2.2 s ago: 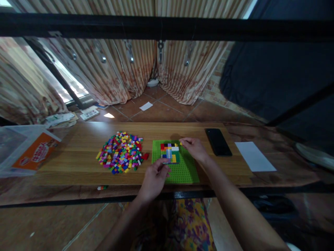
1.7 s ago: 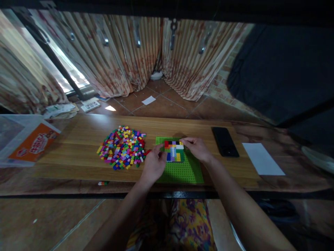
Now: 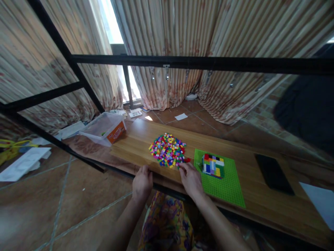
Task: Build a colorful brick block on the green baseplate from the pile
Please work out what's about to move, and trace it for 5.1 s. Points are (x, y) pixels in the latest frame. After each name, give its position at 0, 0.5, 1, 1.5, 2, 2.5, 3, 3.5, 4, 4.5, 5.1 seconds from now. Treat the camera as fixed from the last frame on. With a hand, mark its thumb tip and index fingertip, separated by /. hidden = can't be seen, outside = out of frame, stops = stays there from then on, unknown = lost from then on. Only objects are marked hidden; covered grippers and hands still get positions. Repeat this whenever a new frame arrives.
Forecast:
left hand: (150, 173)/(150, 170) (148, 174)/(149, 168) (149, 174)/(149, 169) (153, 154)/(155, 155) (154, 156)/(156, 155) (154, 169)/(159, 162) unknown
right hand: (182, 168)/(177, 166) (175, 168)/(171, 167) (172, 168)/(166, 167) (177, 143)/(174, 143) (174, 140)/(168, 140) (172, 141)/(169, 141) (171, 144)/(169, 144) (166, 142)/(164, 143) (170, 143)/(169, 144) (168, 143)/(168, 144) (180, 148)/(177, 150)

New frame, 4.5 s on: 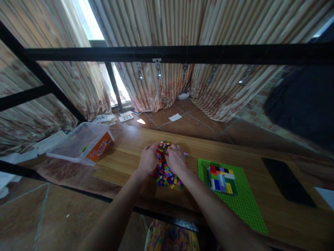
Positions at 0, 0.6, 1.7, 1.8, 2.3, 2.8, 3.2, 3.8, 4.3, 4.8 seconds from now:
long red brick: hidden (179, 171) (187, 191) (189, 189) (227, 190) (223, 174) (219, 172) (218, 171) (220, 173) (220, 173)
left hand: (155, 152)/(160, 144) (181, 171)/(178, 172) (183, 178)/(187, 190) (182, 176)/(187, 188) (168, 148)/(163, 152) (171, 151)/(165, 153) (206, 169)/(206, 167) (212, 169)/(212, 164) (212, 170)/(207, 165) (201, 229)/(198, 218)
right hand: (166, 155)/(166, 156) (183, 165)/(179, 166) (190, 181)/(187, 187) (192, 180)/(189, 186) (234, 191)/(228, 187) (234, 179)/(227, 177) (227, 173)/(221, 172) (226, 171)/(225, 168) (246, 178)/(241, 170) (253, 213)/(244, 202)

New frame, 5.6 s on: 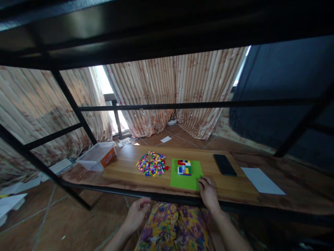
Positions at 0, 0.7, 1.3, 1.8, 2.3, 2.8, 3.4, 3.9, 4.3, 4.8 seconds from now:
square red brick: (167, 168) (167, 168) (167, 168) (167, 168) (167, 168) (167, 167) (184, 165) stops
left hand: (152, 205)/(152, 204) (151, 206)/(150, 206) (153, 185)/(155, 182) (155, 177)/(155, 174) (155, 176)/(155, 171) (150, 178)/(149, 175) (181, 172)/(183, 167) (184, 172)/(185, 168) (184, 172)/(183, 167) (182, 175)/(185, 165)
right hand: (201, 183)/(198, 181) (202, 182)/(198, 181) (202, 185)/(200, 184) (201, 185)/(201, 184) (177, 174)/(173, 172) (169, 169)/(165, 165) (186, 167)/(183, 164) (188, 168)/(187, 166) stops

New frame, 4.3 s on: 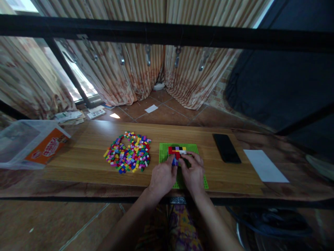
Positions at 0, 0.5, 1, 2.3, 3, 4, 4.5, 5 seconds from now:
small pink brick: hidden hidden hidden (144, 165) (146, 166) (183, 153) (187, 156) (184, 155)
left hand: (175, 166)/(174, 157) (173, 170)/(177, 154) (171, 171)/(176, 154) (133, 173)/(135, 169) (134, 174)/(135, 169) (132, 173)/(133, 168) stops
right hand: (182, 159)/(181, 156) (182, 160)/(179, 156) (184, 161)/(181, 156) (146, 168)/(142, 168) (148, 166)/(148, 168) (186, 155)/(182, 155) (190, 156)/(188, 153) (186, 155)/(185, 155)

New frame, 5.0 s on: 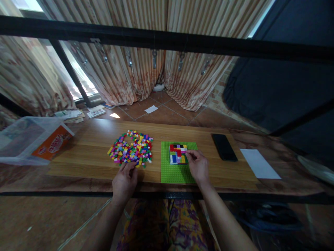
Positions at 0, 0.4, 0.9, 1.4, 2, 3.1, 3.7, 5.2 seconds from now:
small magenta brick: hidden hidden hidden hidden hidden (124, 160) (141, 166) (144, 170)
left hand: (135, 168)/(136, 164) (135, 169)/(136, 164) (135, 169)/(136, 165) (134, 169)/(136, 166) (113, 166)/(114, 162) (124, 162)/(122, 163) (140, 166)/(141, 165) (146, 170)/(145, 172)
right hand: (187, 153)/(185, 153) (185, 151)/(187, 148) (183, 149)/(185, 148) (197, 148)/(194, 151) (195, 153)/(192, 153) (191, 154)/(191, 153) (166, 165)/(165, 160) (145, 167)/(144, 169)

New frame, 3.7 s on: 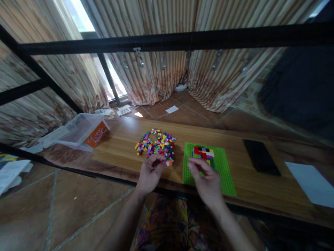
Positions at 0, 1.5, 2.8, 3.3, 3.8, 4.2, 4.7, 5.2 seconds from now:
small magenta brick: (166, 162) (168, 167) (164, 167) (168, 157) (194, 168) (210, 156) stops
left hand: (165, 162)/(166, 162) (170, 167)/(169, 169) (164, 162)/(166, 160) (160, 167)/(159, 162) (187, 171)/(186, 168) (206, 172)/(207, 160) (203, 171)/(207, 158) (203, 169)/(207, 159)
right hand: (192, 165)/(189, 160) (169, 164)/(167, 166) (164, 164)/(163, 167) (168, 159)/(164, 157) (198, 170)/(194, 168) (213, 159)/(209, 156) (211, 157)/(211, 157) (211, 155)/(212, 157)

